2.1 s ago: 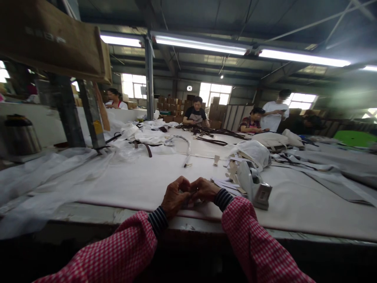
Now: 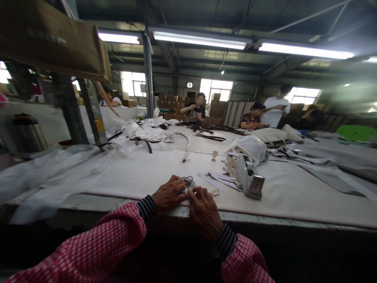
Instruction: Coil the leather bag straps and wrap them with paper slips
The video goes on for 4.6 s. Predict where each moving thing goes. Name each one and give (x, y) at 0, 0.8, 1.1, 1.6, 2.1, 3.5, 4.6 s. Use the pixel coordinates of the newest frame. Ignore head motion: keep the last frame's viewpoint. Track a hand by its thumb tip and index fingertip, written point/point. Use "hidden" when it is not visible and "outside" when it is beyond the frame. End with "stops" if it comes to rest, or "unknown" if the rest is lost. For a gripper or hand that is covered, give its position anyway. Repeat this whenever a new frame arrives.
plastic-sleeved leather strap coil with paper band: (187, 189) (200, 167) (206, 168) (204, 168) (204, 168) (202, 167) (201, 169)
left hand: (187, 196)/(187, 199) (198, 172)/(198, 170) (203, 174)/(203, 171) (203, 173)/(202, 172) (203, 173)/(203, 172) (201, 171)/(202, 173) (200, 169)/(199, 174)
right hand: (194, 204)/(187, 191) (265, 171)/(264, 177) (259, 173)/(261, 177) (261, 179)/(264, 187) (260, 178)/(262, 185) (204, 166)/(207, 175) (203, 166)/(203, 174)

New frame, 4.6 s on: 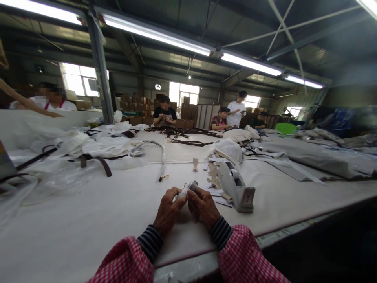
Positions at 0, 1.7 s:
left hand: (185, 194)/(184, 200) (81, 275)/(83, 253)
right hand: (188, 190)/(189, 198) (172, 227)/(174, 224)

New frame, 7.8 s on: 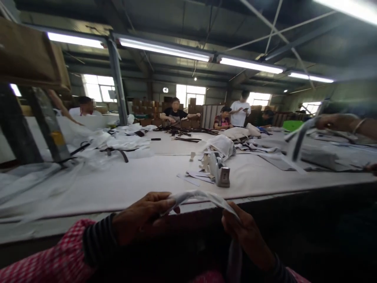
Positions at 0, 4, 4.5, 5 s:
plastic-sleeved leather strap with metal clasp: (200, 197) (195, 222) (172, 240) (181, 210)
left hand: (176, 198)/(175, 213) (197, 190)/(202, 194) (177, 252)/(175, 259) (178, 202)/(175, 228)

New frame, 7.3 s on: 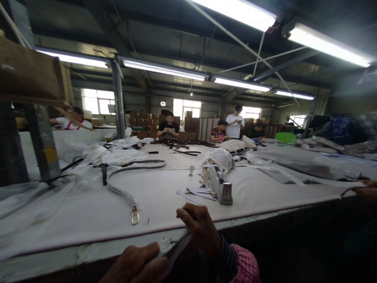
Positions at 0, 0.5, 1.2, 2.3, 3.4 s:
plastic-sleeved leather strap with metal clasp: (174, 250) (167, 192) (170, 244) (167, 233) (169, 208)
right hand: (180, 208)/(179, 221) (175, 224)/(167, 223) (185, 259)/outside (172, 239)/(171, 230) (175, 211)/(171, 206)

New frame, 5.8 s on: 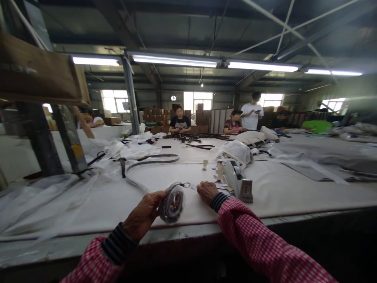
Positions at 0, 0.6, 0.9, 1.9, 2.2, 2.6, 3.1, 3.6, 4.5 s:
plastic-sleeved leather strap with metal clasp: (172, 204) (170, 205) (172, 205) (179, 205) (179, 203) (182, 204) (180, 204) (195, 195) (193, 203)
paper slip: (194, 187) (196, 191) (195, 191) (190, 205) (188, 207) (190, 204) (196, 212) (198, 204) hidden
left hand: (171, 191)/(176, 196) (167, 194)/(172, 194) (169, 194)/(174, 193) (179, 193)/(181, 200) (181, 193)/(182, 201) (181, 193)/(183, 199) (181, 192)/(184, 197) (198, 202)/(197, 206) (193, 199)/(195, 195)
right hand: (201, 191)/(199, 191) (203, 189)/(202, 190) (202, 196)/(200, 195) (182, 205)/(188, 210) (186, 204)/(190, 208) (186, 201)/(192, 206) (199, 200)/(196, 194) (202, 208)/(195, 210) (197, 204)/(195, 201)

